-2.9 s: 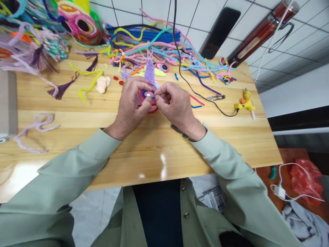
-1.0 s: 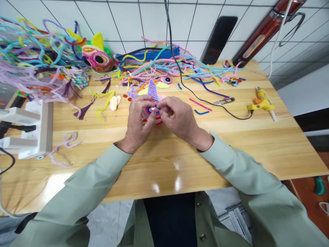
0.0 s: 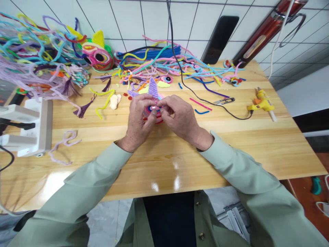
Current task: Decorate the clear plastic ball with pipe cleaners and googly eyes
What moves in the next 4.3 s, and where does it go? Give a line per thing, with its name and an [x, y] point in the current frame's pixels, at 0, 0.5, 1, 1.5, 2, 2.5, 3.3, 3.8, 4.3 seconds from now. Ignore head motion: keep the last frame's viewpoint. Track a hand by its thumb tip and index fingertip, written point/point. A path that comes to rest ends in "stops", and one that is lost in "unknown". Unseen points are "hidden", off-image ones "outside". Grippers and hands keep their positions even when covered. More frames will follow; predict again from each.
left hand: [157, 111]/[156, 105] [156, 110]/[157, 104] [157, 110]/[156, 105] [157, 110]/[157, 104] [157, 111]/[157, 104] [158, 114]/[157, 107] stops

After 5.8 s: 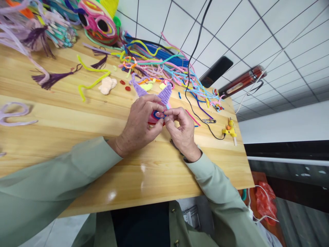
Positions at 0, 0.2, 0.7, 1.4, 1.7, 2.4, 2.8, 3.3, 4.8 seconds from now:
right hand: [166, 117]/[163, 115] [166, 117]/[163, 115] [165, 117]/[165, 112] [168, 118]/[161, 117] [165, 116]/[170, 120] [176, 109]/[178, 112] [179, 112]/[185, 115] [179, 114]/[185, 115] [171, 114]/[172, 120]

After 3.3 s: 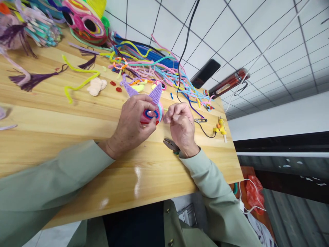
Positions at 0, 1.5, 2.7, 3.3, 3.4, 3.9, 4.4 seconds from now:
small white and pale yellow pipe-cleaner piece: hidden hidden [169, 111] [169, 111] [169, 111] [175, 108] [182, 105]
right hand: [170, 114]/[177, 115] [163, 115]/[164, 120] [196, 131]/[192, 129] [181, 126]/[177, 123] [179, 123]/[175, 121] [165, 109]/[164, 111] [179, 107]/[179, 107]

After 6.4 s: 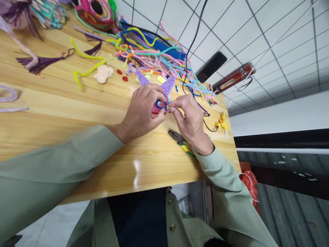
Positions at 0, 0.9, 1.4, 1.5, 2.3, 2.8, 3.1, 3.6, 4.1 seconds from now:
small white and pale yellow pipe-cleaner piece: [168, 108] [166, 108] [166, 108] [166, 108] [166, 107] [186, 118] [179, 121] hidden hidden
left hand: [162, 109]/[165, 103] [163, 108]/[164, 103] [163, 109]/[165, 103] [162, 109]/[165, 103] [163, 110]/[165, 103] [161, 109]/[164, 101] [164, 110]/[160, 93] [160, 106]/[156, 90] [161, 106]/[159, 94]
right hand: [165, 107]/[167, 111] [164, 107]/[163, 112] [166, 106]/[163, 111] [166, 106]/[164, 112] [168, 106]/[166, 109] [185, 117]/[184, 119] [188, 121]/[181, 121] [181, 121]/[180, 112] [160, 121]/[155, 104]

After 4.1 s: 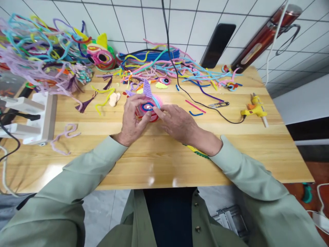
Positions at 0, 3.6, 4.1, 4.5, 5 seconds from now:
short blue pipe cleaner: [195, 115] [195, 115] [195, 113] [198, 108] [161, 129]
left hand: [151, 112]/[148, 102] [163, 124]/[150, 99] unknown
right hand: [162, 124]/[150, 111] [161, 119]/[161, 97] [202, 115]/[198, 111] [199, 111]/[200, 114] [160, 135]/[162, 128]

